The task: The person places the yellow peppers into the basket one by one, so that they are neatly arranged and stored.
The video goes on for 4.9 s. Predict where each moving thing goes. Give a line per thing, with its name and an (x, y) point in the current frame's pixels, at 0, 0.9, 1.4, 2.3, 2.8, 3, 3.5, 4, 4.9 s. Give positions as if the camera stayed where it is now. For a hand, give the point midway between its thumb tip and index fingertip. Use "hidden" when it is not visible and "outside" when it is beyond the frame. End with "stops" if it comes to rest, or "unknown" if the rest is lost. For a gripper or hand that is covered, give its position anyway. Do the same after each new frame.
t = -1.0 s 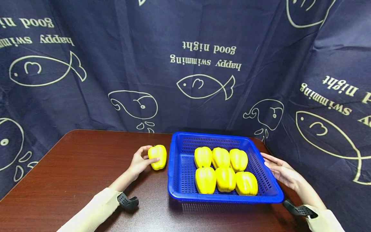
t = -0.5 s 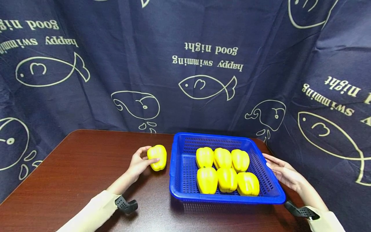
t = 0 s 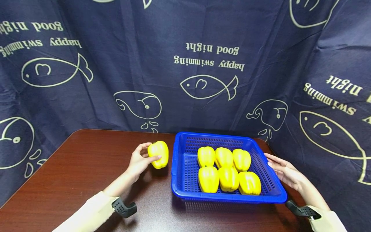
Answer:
yellow bell pepper: (159, 155) (165, 143) (180, 140) (207, 139) (217, 140) (221, 140) (231, 143) (235, 149) (238, 155)
left hand: (155, 150) (161, 138) (177, 135) (206, 134) (216, 135) (220, 136) (230, 139) (234, 144) (237, 151)

